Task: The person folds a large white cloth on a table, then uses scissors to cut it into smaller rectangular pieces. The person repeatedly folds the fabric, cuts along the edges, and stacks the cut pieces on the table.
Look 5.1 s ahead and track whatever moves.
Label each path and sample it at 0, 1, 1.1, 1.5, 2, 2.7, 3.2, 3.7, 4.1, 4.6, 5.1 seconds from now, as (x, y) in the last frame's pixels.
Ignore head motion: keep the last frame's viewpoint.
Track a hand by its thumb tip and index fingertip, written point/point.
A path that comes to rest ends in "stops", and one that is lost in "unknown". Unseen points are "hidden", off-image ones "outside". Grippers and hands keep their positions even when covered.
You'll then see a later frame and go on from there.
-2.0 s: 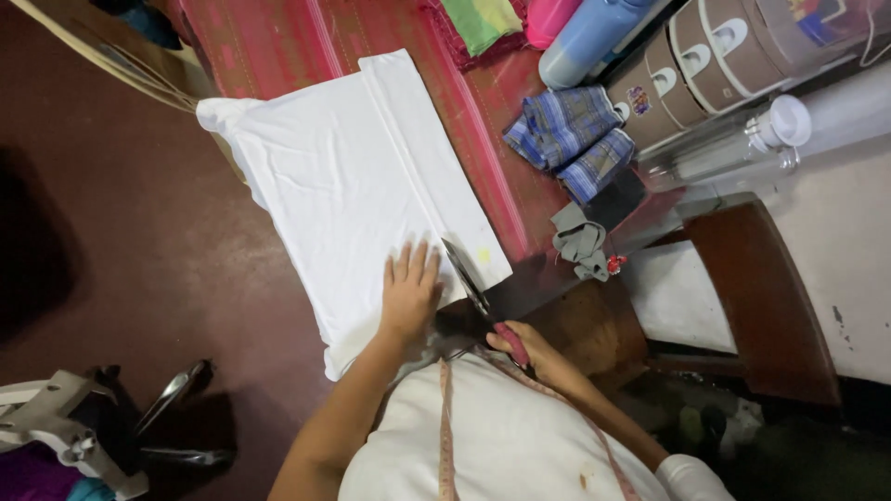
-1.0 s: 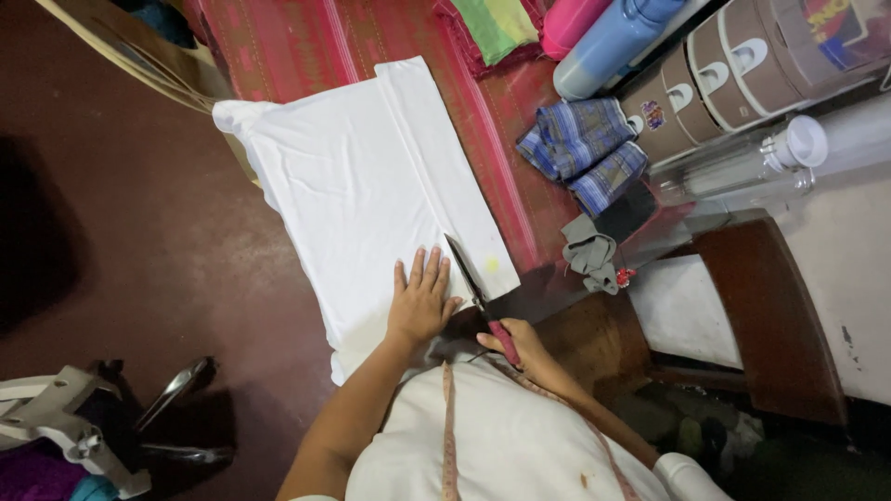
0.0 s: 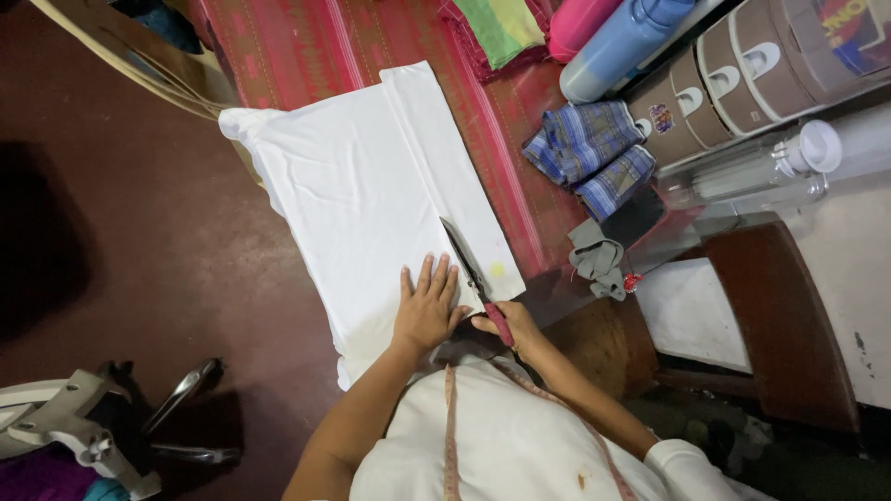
pink-handled scissors: (479, 289) (469, 264) (470, 264) (465, 249) (460, 238) (448, 216) (445, 214) (435, 192) (432, 185) (426, 169) (420, 159)
left hand: (471, 307)/(457, 268) (476, 319)/(471, 281) (476, 320)/(472, 283) (478, 345)/(483, 291) stops
right hand: (470, 318)/(488, 323) (460, 283)/(478, 294) (459, 284)/(479, 294) (458, 271)/(469, 277) (451, 253)/(461, 266) (440, 227)/(450, 241) (434, 229)/(452, 240) (429, 200)/(433, 209) (421, 193)/(431, 200) (415, 175)/(423, 193) (407, 167)/(417, 177)

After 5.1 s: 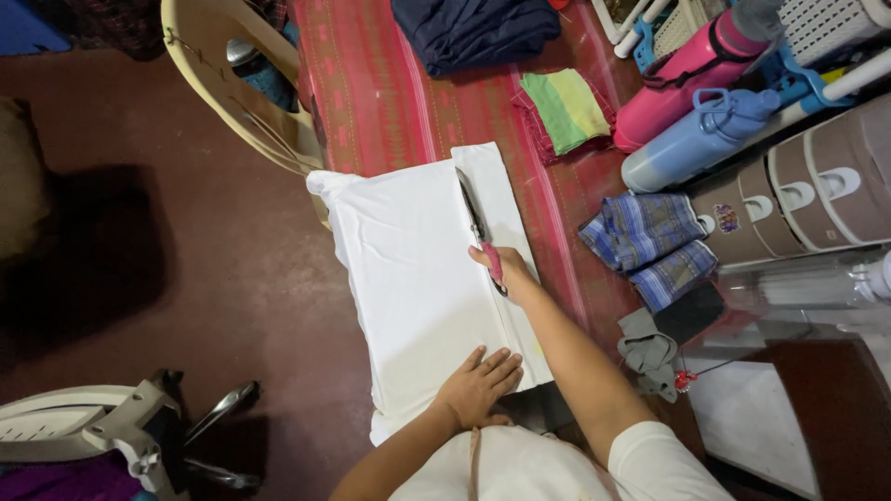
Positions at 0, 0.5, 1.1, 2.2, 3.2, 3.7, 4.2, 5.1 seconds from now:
pink-handled scissors: (480, 234) (479, 220) (474, 207) (587, 276) (578, 283) stops
white fabric strip: (504, 239) (504, 239) (504, 239) (504, 239) (509, 248) (508, 229) (504, 198) (498, 173)
white fabric strip: hidden hidden hidden hidden hidden hidden (478, 155) (509, 216)
left hand: (512, 424)/(523, 369) (513, 422)/(524, 368) (513, 418)/(523, 366) (441, 382)/(446, 349) (458, 155)/(458, 144) (479, 144)/(475, 136) (523, 208)/(517, 212) (499, 167)/(501, 169)
right hand: (469, 247)/(476, 253) (466, 230)/(472, 247) (458, 220)/(472, 235) (586, 314)/(597, 299) (533, 367)/(540, 382) (546, 336)/(554, 348) (510, 219)/(521, 218) (518, 232)/(541, 225)

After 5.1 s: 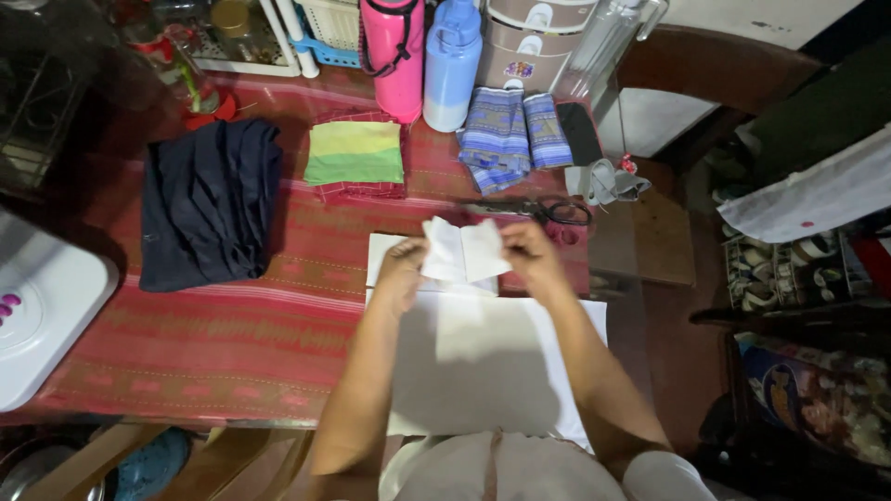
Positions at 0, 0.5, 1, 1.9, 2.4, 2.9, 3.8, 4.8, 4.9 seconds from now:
pink-handled scissors: (535, 210) (535, 210) (535, 210) (535, 210) (535, 210) (535, 210) (535, 210) (548, 213) (553, 217)
white fabric strip: (443, 253) (268, 287) (269, 294) (277, 285) stops
white fabric strip: (482, 256) (488, 267) (490, 265) (490, 298) (486, 319) (487, 323) (493, 309) stops
left hand: (426, 246)/(429, 245) (210, 289)/(206, 279) (312, 277)/(305, 264) (359, 288)/(371, 279) (368, 317)/(376, 304) (365, 321)/(371, 310) (442, 327)/(431, 296) (592, 338)/(562, 313) (617, 348)/(588, 320)
right hand: (500, 254)/(504, 232) (592, 247)/(598, 231) (596, 246)/(602, 234) (629, 303)/(623, 289) (612, 331)/(607, 315) (609, 330)/(604, 314) (555, 332)/(559, 298) (572, 239)/(572, 223) (572, 239)/(576, 224)

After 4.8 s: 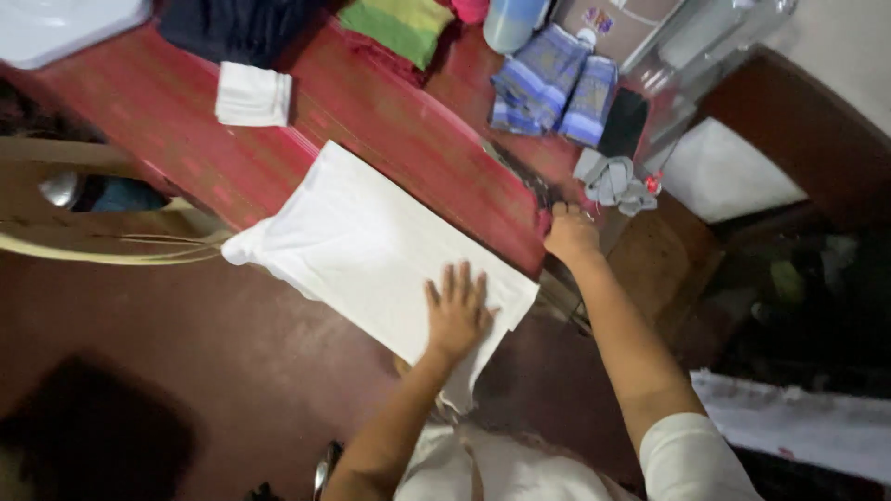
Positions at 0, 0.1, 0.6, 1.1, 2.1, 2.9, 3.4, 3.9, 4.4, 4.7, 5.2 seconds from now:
pink-handled scissors: (540, 191) (543, 197) (569, 222) (587, 356) (570, 362) (569, 361) (552, 352) (547, 346) (525, 334) (526, 335) (506, 323)
large white cloth: (365, 278) (365, 278) (384, 303) (399, 313) (399, 311) (406, 315) (406, 318) (403, 313) (396, 316) stops
left hand: (492, 312)/(481, 274) (508, 333)/(501, 295) (516, 366)/(512, 351) (518, 356)/(518, 350) (511, 359)/(516, 345) (521, 356)/(517, 346) (523, 349)/(520, 348) (524, 349)/(522, 351) (527, 371)/(522, 357) (526, 378)/(520, 355) (526, 391)/(520, 351)
right hand: (546, 227)/(557, 213) (547, 226)/(561, 216) (575, 256)/(585, 240) (613, 372)/(625, 366) (588, 392)/(608, 382) (585, 395)/(605, 385) (563, 378)/(581, 375) (565, 381)/(586, 375) (535, 362)/(554, 357) (532, 363)/(555, 357) (514, 352)/(530, 346)

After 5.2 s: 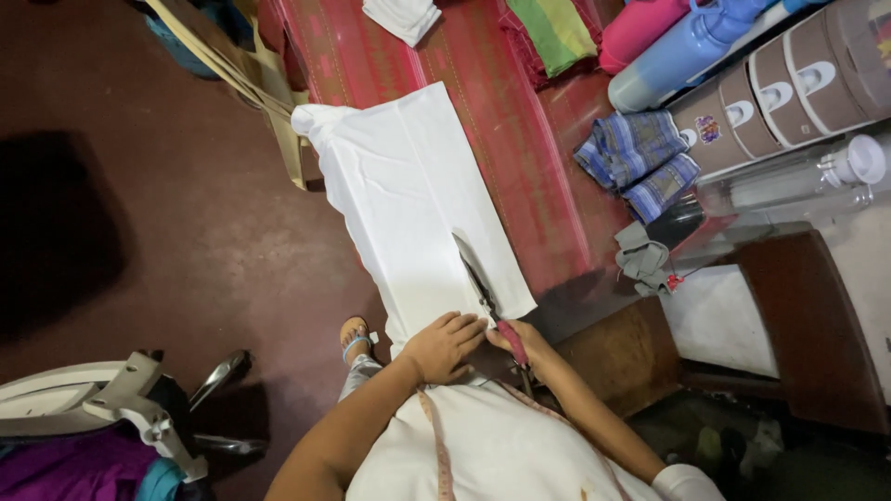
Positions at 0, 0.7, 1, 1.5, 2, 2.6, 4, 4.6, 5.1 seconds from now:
pink-handled scissors: (490, 305) (482, 297) (480, 281) (473, 270) (468, 258) (458, 237) (450, 212) (446, 208) (445, 203)
right hand: (482, 332)/(495, 338) (472, 322)/(491, 330) (471, 305)/(486, 314) (463, 291)/(479, 302) (459, 279)/(475, 289) (449, 259)/(474, 272) (447, 220)/(457, 246) (437, 221)/(446, 239) (434, 217)/(457, 232)

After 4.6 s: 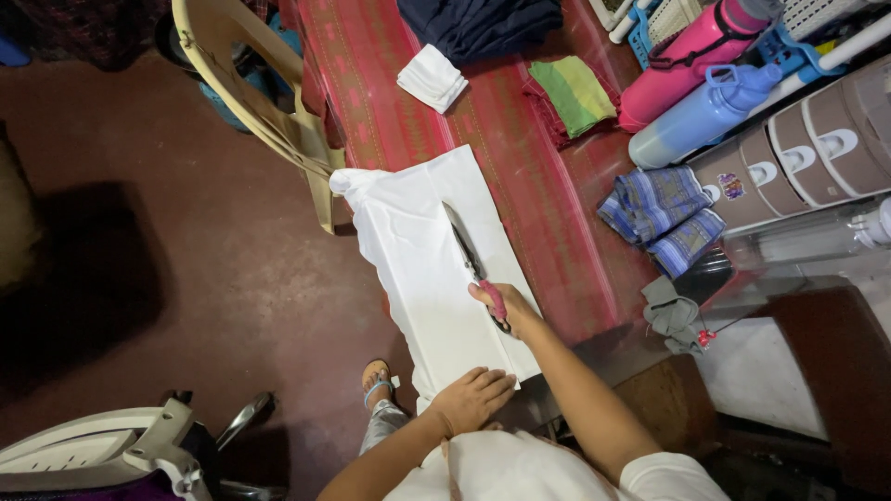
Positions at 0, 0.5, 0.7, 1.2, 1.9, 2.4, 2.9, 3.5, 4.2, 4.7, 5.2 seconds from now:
pink-handled scissors: (477, 271) (471, 270) (465, 258) (457, 255) (414, 207) (423, 206) (408, 101) (488, 105) (631, 201) (658, 175) (658, 175)
white fabric strip: (491, 256) (491, 256) (491, 256) (491, 256) (491, 256) (491, 256) (491, 256) (486, 275) (476, 233) (471, 234) (516, 203)
left hand: (503, 428)/(517, 388) (503, 428)/(518, 387) (503, 427)/(518, 388) (502, 430)/(517, 390) (495, 430)/(511, 388) (496, 433)/(512, 387) (465, 392)/(452, 397) (417, 157)/(416, 154) (452, 109)/(454, 101) (454, 115)/(468, 116) (450, 55)/(464, 31)
right hand: (469, 285)/(477, 301) (465, 280)/(488, 294) (462, 263)/(475, 286) (456, 270)/(482, 280) (437, 243)/(472, 257) (432, 233)/(460, 249) (427, 232)/(451, 246) (458, 293)/(471, 297) (559, 333)/(573, 357) (516, 322)/(521, 331) (648, 319)/(656, 325)

